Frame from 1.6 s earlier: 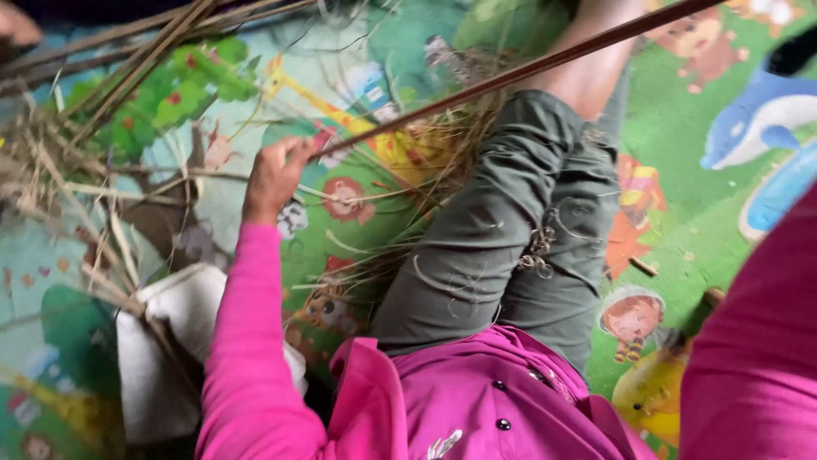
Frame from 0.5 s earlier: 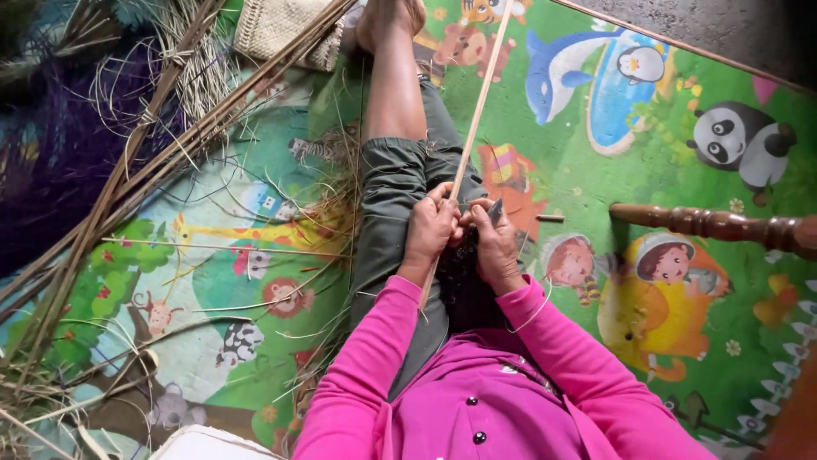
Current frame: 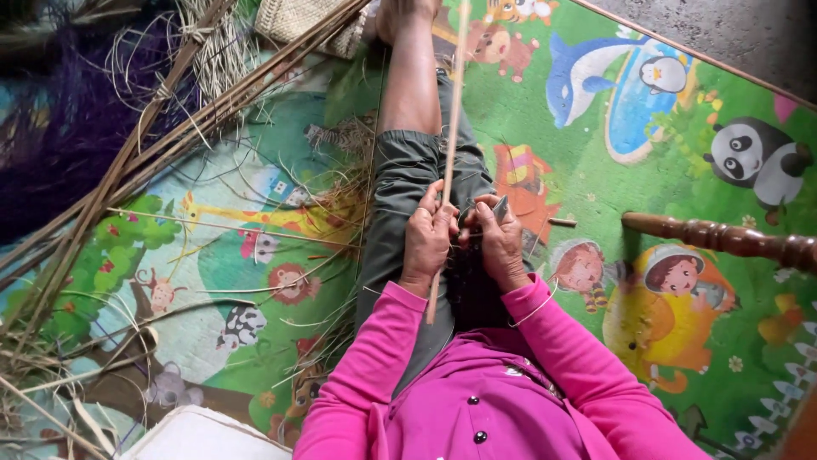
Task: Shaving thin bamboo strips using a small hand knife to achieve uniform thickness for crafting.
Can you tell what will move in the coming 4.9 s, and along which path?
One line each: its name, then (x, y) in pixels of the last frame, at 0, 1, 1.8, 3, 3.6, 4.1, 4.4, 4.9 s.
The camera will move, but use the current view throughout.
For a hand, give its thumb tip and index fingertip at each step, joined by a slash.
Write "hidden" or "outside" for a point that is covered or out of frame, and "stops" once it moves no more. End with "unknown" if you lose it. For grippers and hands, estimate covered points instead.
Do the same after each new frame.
long thin bamboo strip: (451, 153) (302, 189) (130, 288) (439, 190) (403, 222) (410, 214) (410, 224) (408, 226)
small black-handled knife: (489, 221) (478, 228) (465, 233) hidden hidden (430, 219) stops
left hand: (448, 206)/(445, 184) (253, 316)/(228, 280) outside (429, 280)/(432, 254) (393, 248)/(408, 248) (398, 261)/(413, 250) (399, 290)/(414, 274) (400, 291)/(412, 279)
right hand: (483, 205)/(479, 200) (467, 213)/(466, 209) (452, 221)/(451, 212) (439, 208)/(421, 217) (398, 229)/(407, 196) (395, 304)/(391, 224) (395, 332)/(390, 242) (399, 345)/(389, 246)

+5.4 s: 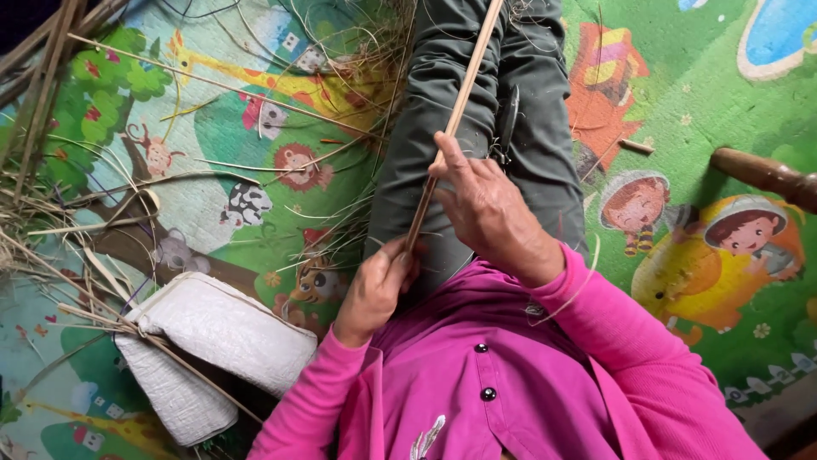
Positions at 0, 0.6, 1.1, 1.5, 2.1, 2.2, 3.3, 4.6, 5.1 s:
long thin bamboo strip: (449, 133) (439, 154) (432, 170) (424, 181) (420, 204) (418, 212) (415, 210) (417, 223) (414, 217)
left hand: (411, 255)/(425, 266) (375, 313)/(388, 305) (377, 311)/(393, 307) (389, 280)/(392, 275) (375, 309)/(382, 298) (371, 324)/(376, 312) (415, 231)/(402, 225) (374, 350)/(373, 350) (383, 313)/(375, 304)
right hand: (437, 197)/(435, 133) (406, 232)/(403, 167) (401, 229)/(438, 102) (402, 224)/(431, 102) (438, 172)/(437, 130) (433, 181)/(429, 145) (427, 187)/(460, 47) (436, 184)/(452, 116) (429, 183)/(473, 40)

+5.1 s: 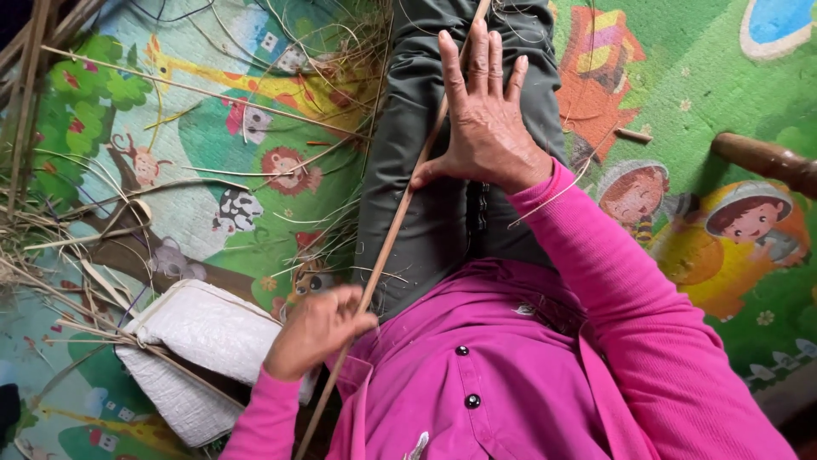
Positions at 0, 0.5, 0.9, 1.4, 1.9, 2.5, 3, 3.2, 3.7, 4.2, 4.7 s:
long thin bamboo strip: (398, 220) (415, 213) (411, 219) (405, 219) (401, 215) (408, 220) (402, 220) (402, 221) (409, 204) (413, 215) (405, 216)
left hand: (372, 317)/(365, 308) (393, 289)/(395, 281) (369, 353)/(373, 338) (366, 349)/(369, 337) (400, 228)/(394, 222) (367, 337)/(365, 342) (359, 344)/(358, 347) (360, 333)/(358, 331) (417, 209)/(404, 208) (380, 320)/(373, 324) (370, 325)/(366, 325)
right hand: (414, 184)/(446, 35) (453, 145)/(461, 62) (428, 179)/(420, 149) (422, 179)/(453, 31) (417, 181)/(436, 34) (431, 163)/(424, 125) (420, 177)/(458, 35) (419, 176)/(455, 28) (422, 177)/(449, 29) (439, 151)/(430, 110) (425, 162)/(469, 14)

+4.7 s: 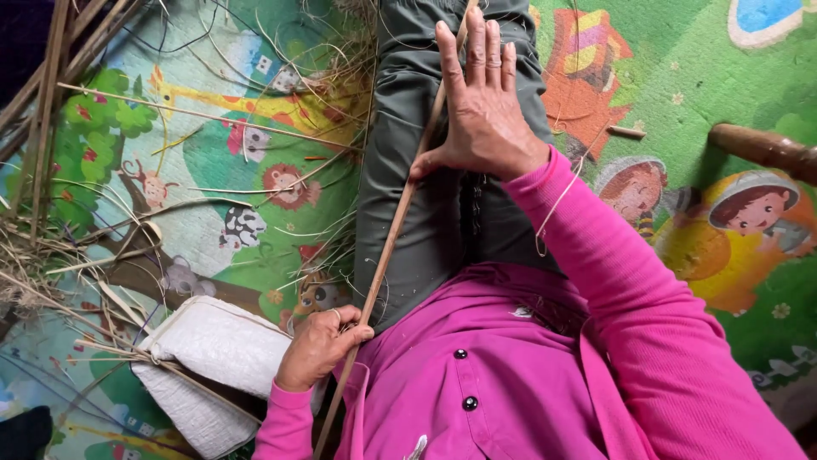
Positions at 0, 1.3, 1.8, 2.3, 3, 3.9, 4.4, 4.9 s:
long thin bamboo strip: (397, 224) (402, 217) (398, 215) (410, 199) (417, 191) (418, 196) (365, 214) (385, 198)
left hand: (369, 332)/(366, 333) (362, 335)/(361, 330) (360, 327)/(358, 322) (400, 244)/(395, 237) (369, 312)/(373, 305) (364, 300)/(375, 295) (361, 230)/(353, 203) (391, 207)/(375, 177)
right hand: (415, 170)/(444, 28) (428, 164)/(430, 96) (418, 157)/(455, 9) (426, 156)/(443, 13) (462, 77)/(459, 32) (475, 54)/outside unknown

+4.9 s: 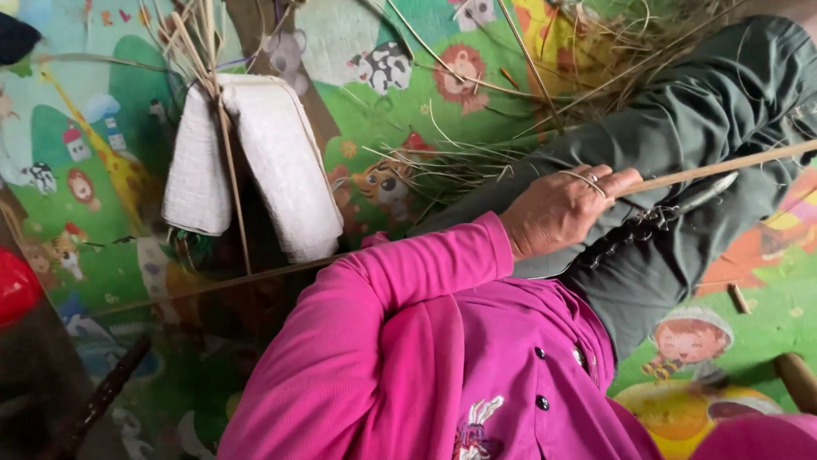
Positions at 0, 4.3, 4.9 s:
left hand: (608, 202)/(641, 171) (616, 201)/(644, 169) (607, 211)/(634, 187)

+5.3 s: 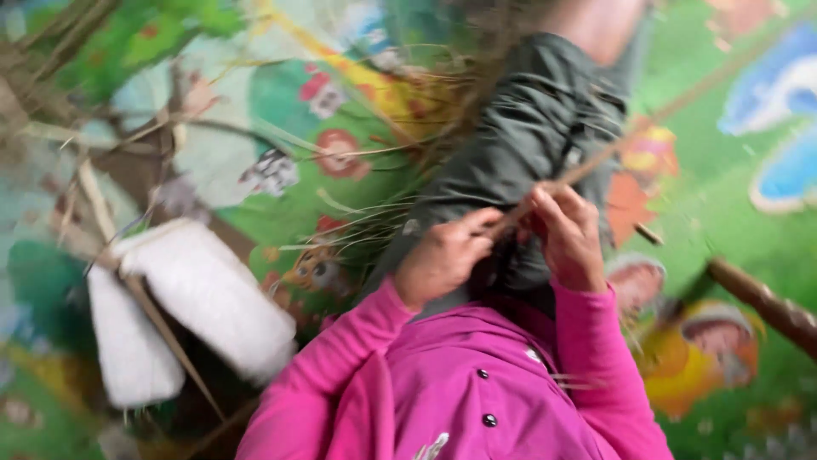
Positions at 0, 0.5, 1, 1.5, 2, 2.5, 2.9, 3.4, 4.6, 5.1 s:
long thin bamboo strip: (523, 211) (596, 209) (588, 169) (582, 175) (540, 195) (540, 206) (557, 199) (534, 207) (573, 199) (562, 190)
left hand: (487, 246)/(504, 227) (449, 289)/(458, 273) (522, 227)/(523, 213) (417, 303)/(432, 297) (524, 217)/(528, 213) (518, 231)/(525, 214) (504, 257)/(509, 237) (580, 172)/(595, 153) (526, 239)/(539, 238) (516, 218)/(535, 217)
right hand: (542, 198)/(533, 196) (772, 122)/(758, 126) (561, 191)/(546, 197) (738, 61)/(721, 65) (609, 154)/(595, 162) (594, 165)/(582, 186) (636, 136)/(628, 141) (564, 313)/(551, 267) (548, 209)/(626, 164) (497, 265)/(551, 198)

